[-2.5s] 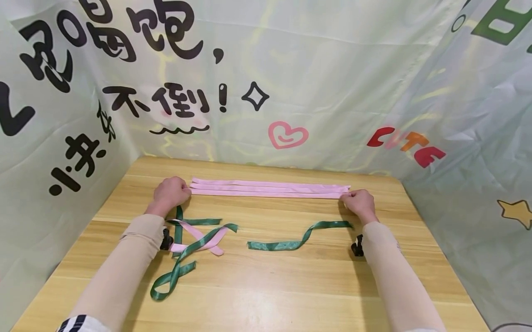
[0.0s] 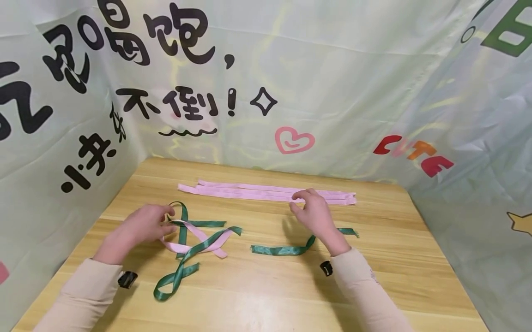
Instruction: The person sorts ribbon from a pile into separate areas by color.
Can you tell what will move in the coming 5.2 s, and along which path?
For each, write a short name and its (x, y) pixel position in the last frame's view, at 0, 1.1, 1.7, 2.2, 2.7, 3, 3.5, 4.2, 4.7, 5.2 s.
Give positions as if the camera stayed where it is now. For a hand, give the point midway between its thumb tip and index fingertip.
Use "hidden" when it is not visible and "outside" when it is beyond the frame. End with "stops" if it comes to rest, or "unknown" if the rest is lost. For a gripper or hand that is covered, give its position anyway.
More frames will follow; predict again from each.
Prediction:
pink ribbon: (167, 244) (173, 251) (179, 250) (182, 242) (186, 229) (193, 209) (221, 204) (254, 201) (263, 201) (266, 203)
left hand: (178, 225) (187, 227) (193, 224) (193, 220) (191, 214) (188, 213) (186, 209) (187, 203) (192, 202) (195, 203)
right hand: (295, 203) (228, 219) (207, 221) (219, 218) (240, 210) (257, 205) (287, 199) (326, 200) (339, 204) (343, 206)

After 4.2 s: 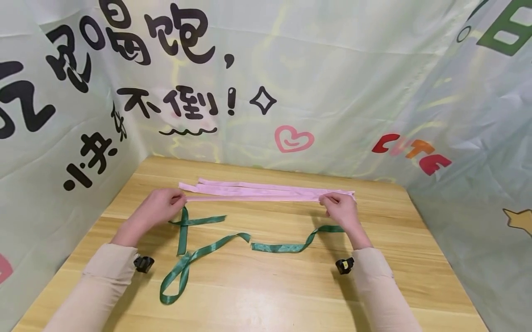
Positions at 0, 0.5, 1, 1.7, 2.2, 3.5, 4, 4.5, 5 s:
pink ribbon: (254, 199) (262, 199) stops
left hand: (188, 202) (192, 201) (195, 201) (200, 198) (200, 197) (199, 193) (212, 204) (235, 227) (254, 243)
right hand: (325, 199) (338, 202) (342, 205) (340, 203) (339, 205) (332, 205) (311, 212) (292, 227) (281, 244)

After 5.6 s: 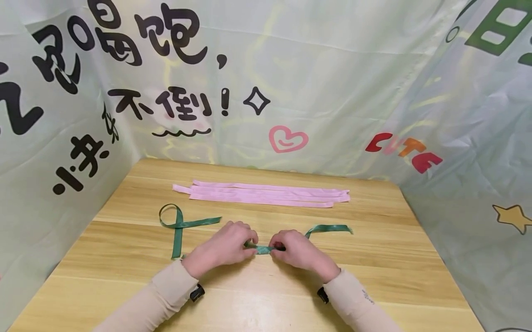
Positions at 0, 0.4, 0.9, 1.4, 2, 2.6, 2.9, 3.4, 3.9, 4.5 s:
green patterned ribbon: (268, 250) (264, 248) (270, 249) (263, 248) (265, 238) (268, 238) (269, 238) (271, 239) (273, 239) (264, 241)
left hand: (261, 250) (263, 248) (243, 249) (226, 243) (221, 235) (214, 238) (215, 238) (216, 238) (215, 237) (201, 235)
right hand: (275, 254) (272, 252) (281, 253) (296, 255) (313, 241) (323, 241) (325, 243) (325, 243) (325, 241) (311, 231)

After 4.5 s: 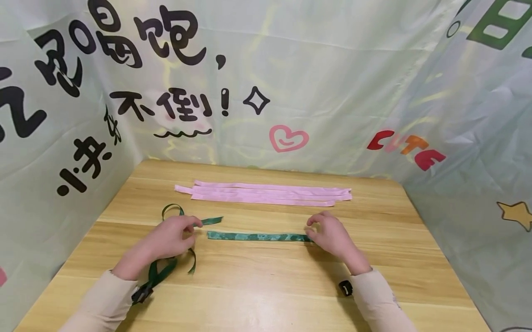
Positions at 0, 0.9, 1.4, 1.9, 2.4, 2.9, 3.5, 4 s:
long green ribbon: (153, 279) (149, 284) (149, 287) (153, 286) (155, 286) (157, 284) (167, 279) (176, 264)
left hand: (202, 234) (188, 251) (186, 248) (186, 246) (188, 245) (190, 245) (193, 240) (193, 240)
right hand: (312, 230) (257, 230) (219, 234) (205, 238) (203, 244) (207, 239) (217, 233) (235, 228)

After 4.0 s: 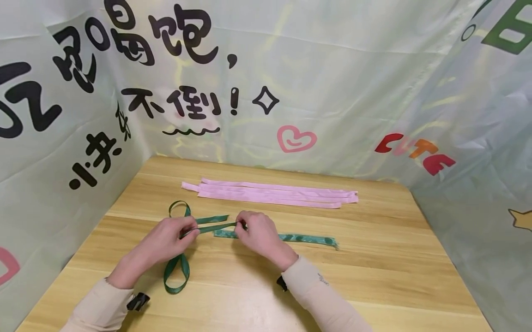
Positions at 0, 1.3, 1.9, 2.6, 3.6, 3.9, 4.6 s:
long green ribbon: (183, 260) (215, 224) (239, 221) (259, 227) (270, 240) (272, 241) (273, 245)
right hand: (241, 227) (292, 218) (311, 221) (330, 229) (347, 245) (349, 248) (348, 252)

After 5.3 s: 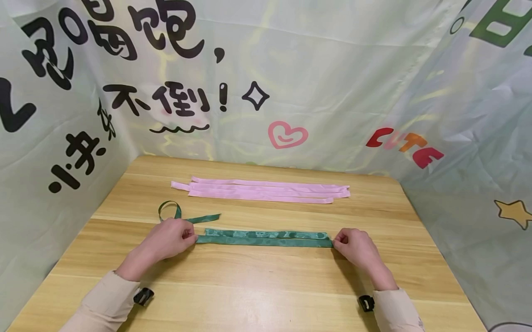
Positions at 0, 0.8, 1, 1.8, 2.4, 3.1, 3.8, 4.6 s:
green ribbon: (166, 202) (166, 202) (166, 202) (166, 207) (178, 210) (174, 203) (191, 214) (199, 213)
left hand: (197, 241) (184, 225) (181, 226) (181, 230) (182, 219) (183, 226) (191, 218) (189, 221)
right hand: (340, 245) (331, 229) (316, 225) (263, 224) (232, 223) (204, 220) (196, 214) (216, 210)

